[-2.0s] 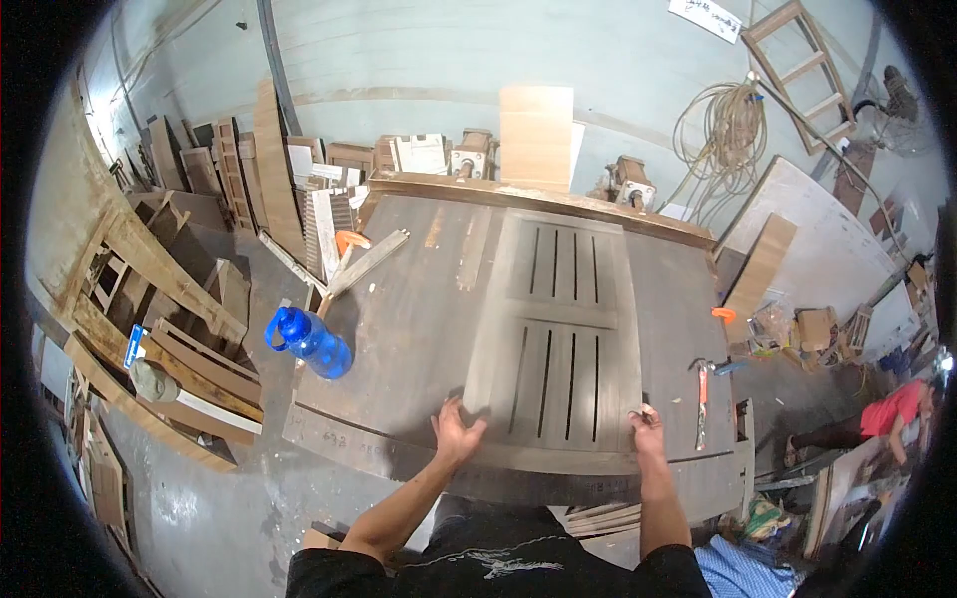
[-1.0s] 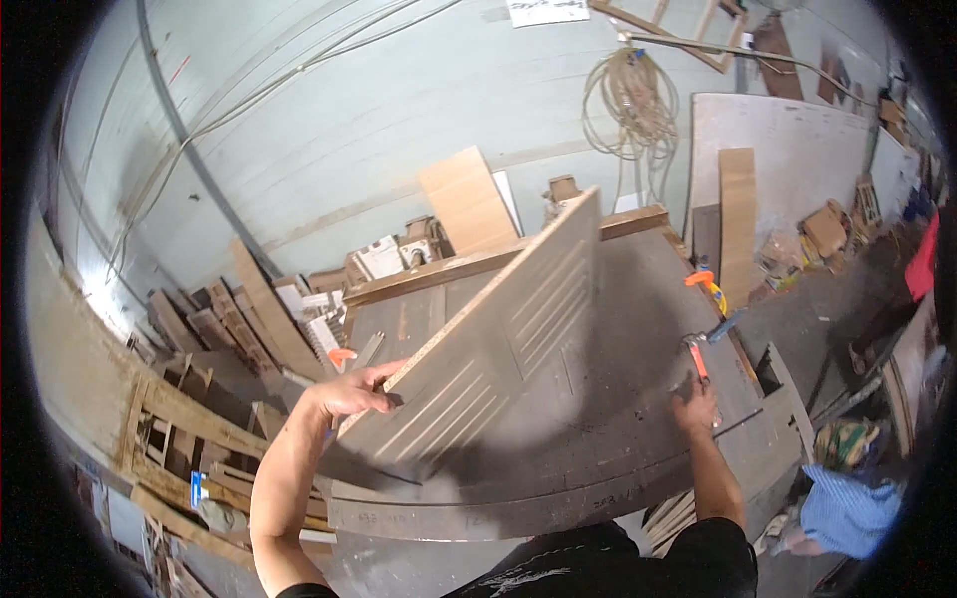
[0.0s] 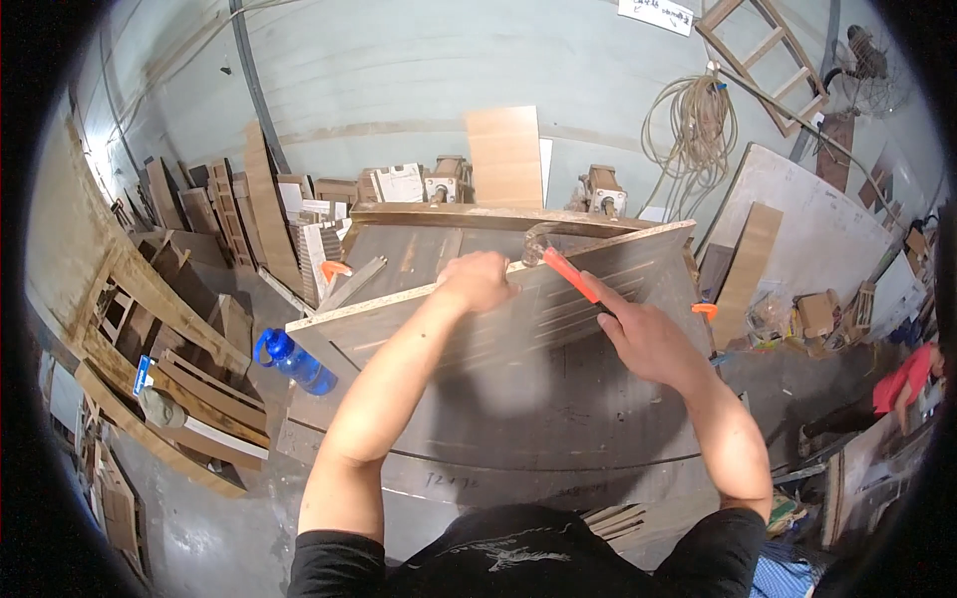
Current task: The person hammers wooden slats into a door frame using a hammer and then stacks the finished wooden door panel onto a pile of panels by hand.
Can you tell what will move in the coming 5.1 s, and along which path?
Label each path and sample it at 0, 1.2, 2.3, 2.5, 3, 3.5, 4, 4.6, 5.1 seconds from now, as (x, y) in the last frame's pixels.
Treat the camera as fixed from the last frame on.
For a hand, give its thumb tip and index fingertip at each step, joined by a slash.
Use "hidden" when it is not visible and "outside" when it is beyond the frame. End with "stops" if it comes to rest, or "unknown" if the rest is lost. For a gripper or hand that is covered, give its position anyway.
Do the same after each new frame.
slatted wooden door panel: (511, 311) (512, 314) (515, 289) (508, 301) (498, 312) (495, 308) (510, 305) (501, 316) (526, 353)
orange-handled claw hammer: (574, 278) (618, 183) (630, 398) (631, 324) (570, 190) (601, 130) (644, 319) (661, 435) (661, 435)
left hand: (519, 291)/(498, 280) (518, 294)/(498, 283) (501, 267)/(478, 251) (485, 279)/(455, 268) (492, 282)/(465, 275) (492, 281)/(467, 271) (458, 285)/(441, 270) (389, 279)/(364, 289) (421, 406)/(412, 395)
right hand: (610, 311)/(598, 263) (632, 264)/(639, 216) (637, 433)/(640, 407) (642, 371)/(645, 330) (611, 249)/(590, 196) (611, 217)/(612, 157) (647, 356)/(653, 337) (580, 427)/(593, 411) (581, 412)/(596, 402)

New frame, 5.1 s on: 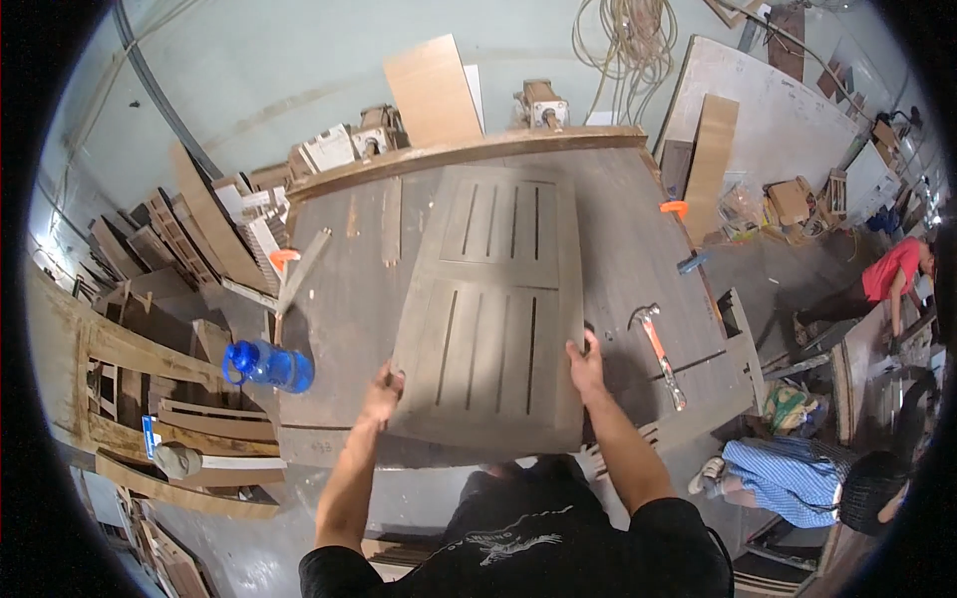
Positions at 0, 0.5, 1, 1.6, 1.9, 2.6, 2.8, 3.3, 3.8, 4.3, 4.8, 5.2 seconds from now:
slatted wooden door panel: (496, 292) (501, 315) (497, 310) (510, 305) (506, 304) (281, 372) (256, 470) (311, 564) (410, 588) outside stops
left hand: (403, 374)/(393, 364) (446, 432)/(419, 408) (426, 443)/(417, 431) (435, 386)/(435, 392) (427, 382)/(433, 392) (309, 544)/(323, 531) outside/(335, 584) outside outside outside outside/(452, 597) (421, 550)/(426, 538)
right hand: (568, 342)/(583, 327) (582, 358)/(595, 336) (604, 416)/(608, 399) (586, 346)/(591, 343) (591, 335)/(592, 336) (455, 402)/(446, 385) (376, 462)/(363, 446) (285, 523)/(281, 513) (343, 583)/(341, 572) outside/(359, 596) (366, 586)/(359, 582) (364, 532)/(363, 526)

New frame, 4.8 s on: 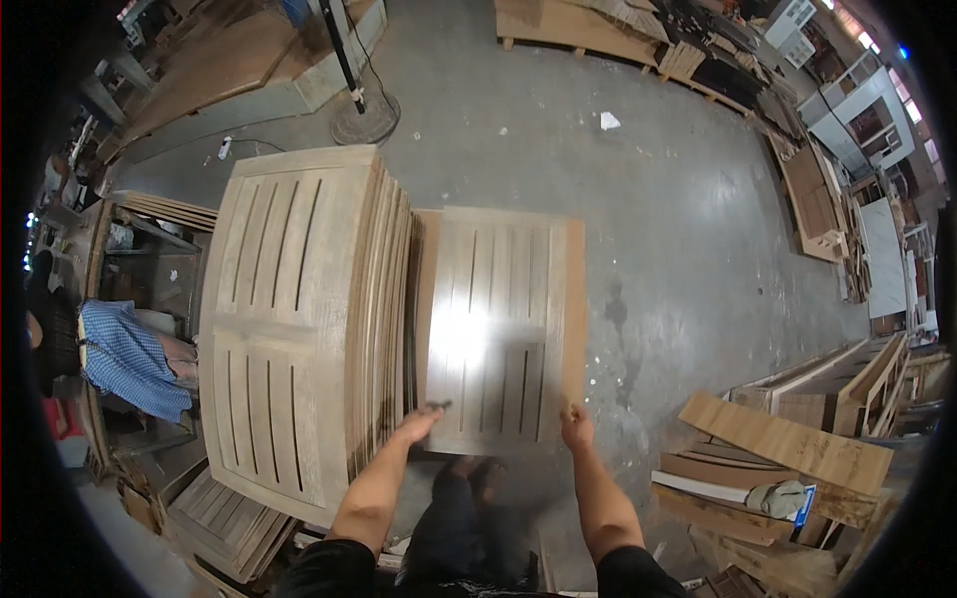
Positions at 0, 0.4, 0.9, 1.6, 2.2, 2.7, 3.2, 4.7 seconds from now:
slatted wooden door panel: hidden hidden (233, 528) (207, 522) (197, 513) (231, 522) (193, 580) outside
left hand: (446, 409)/(437, 412) (454, 513)/(452, 513) (401, 554)/(405, 549) (305, 590)/(310, 582) (254, 568)/(257, 562) (206, 526)/(208, 525) outside outside
right hand: (563, 411)/(574, 405) (545, 483)/(544, 491) (511, 466)/(515, 469) (254, 526)/(258, 525) (222, 533)/(221, 519) (307, 513)/(314, 508) (241, 551)/(255, 562) outside

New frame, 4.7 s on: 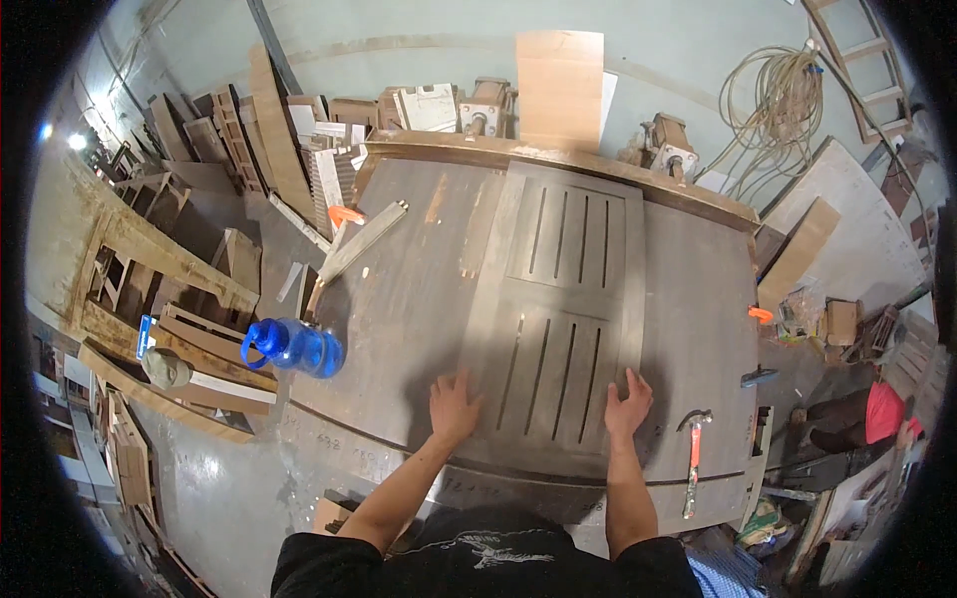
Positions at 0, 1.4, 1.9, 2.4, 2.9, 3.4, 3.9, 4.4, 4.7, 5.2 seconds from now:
slatted wooden door panel: (559, 311) (564, 314) (563, 303) (562, 303) (562, 303) (562, 302) (566, 300) (565, 318) (558, 318) (594, 417)
left hand: (480, 399)/(464, 366) (472, 367)/(465, 335) (507, 267)/(485, 242) (504, 269)/(484, 245) (502, 268)/(483, 244) (502, 268)/(483, 244) (503, 268)/(482, 241) (467, 384)/(452, 355) (459, 422)/(450, 396) (517, 491)/(514, 457)
right hand: (612, 386)/(629, 370) (633, 320)/(646, 308) (624, 300)/(638, 292) (624, 301)/(638, 290) (623, 301)/(637, 289) (623, 301)/(635, 290) (622, 297)/(635, 287) (600, 426)/(639, 404) (609, 437)/(642, 426) (702, 557)/(712, 493)

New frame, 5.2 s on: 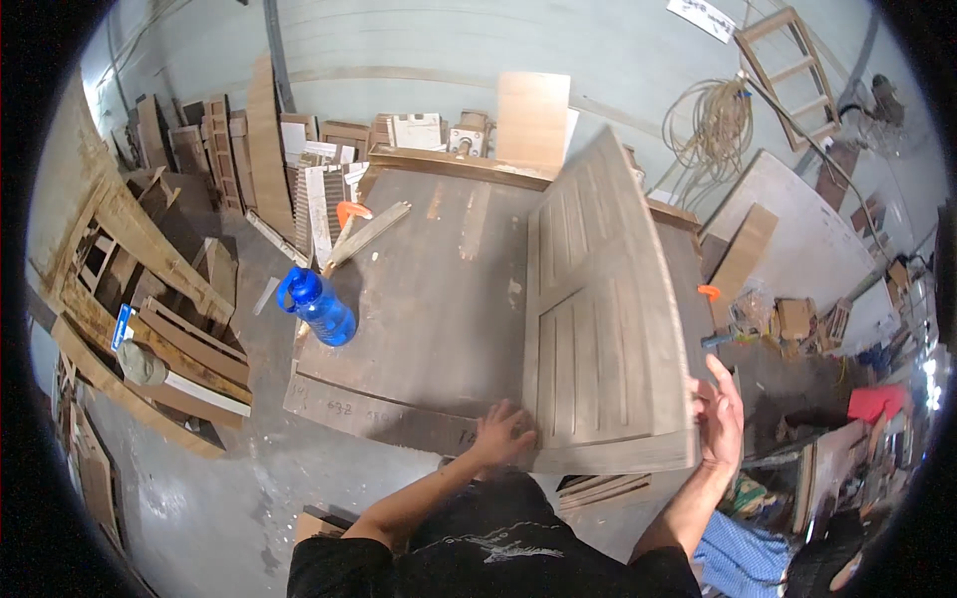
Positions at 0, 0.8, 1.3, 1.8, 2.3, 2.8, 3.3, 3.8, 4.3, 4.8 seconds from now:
slatted wooden door panel: (601, 306) (513, 335) outside hidden hidden hidden outside outside outside hidden
left hand: (530, 435)/(522, 409) (392, 371)/(395, 385) (298, 472)/(315, 457) outside outside outside (381, 574)/(383, 564) (433, 544)/(435, 539) (572, 472)/(589, 470) (560, 456)/(583, 438)
right hand: (717, 397)/(703, 359) (549, 370)/(540, 373) (509, 316)/(486, 323) (211, 421)/(209, 404) (266, 570)/(267, 564) (291, 586)/(292, 582) (307, 553)/(309, 545) (402, 543)/(400, 539) (539, 554)/(540, 552) (668, 475)/(658, 480)

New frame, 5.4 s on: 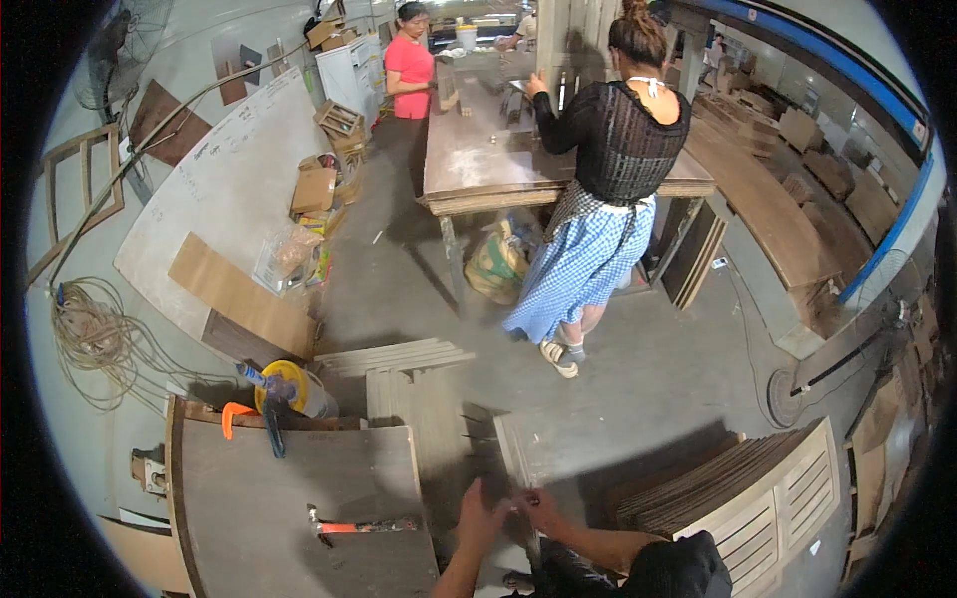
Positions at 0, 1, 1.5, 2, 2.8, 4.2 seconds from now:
slatted wooden door panel: (516, 471) (420, 541) outside outside outside outside
left hand: (505, 503)/(477, 482) outside outside outside outside outside
right hand: (510, 500)/(519, 492) (505, 546)/(481, 537) (339, 593)/(339, 579) (316, 582)/(308, 562) (314, 588)/(301, 578) (262, 579)/(251, 570)

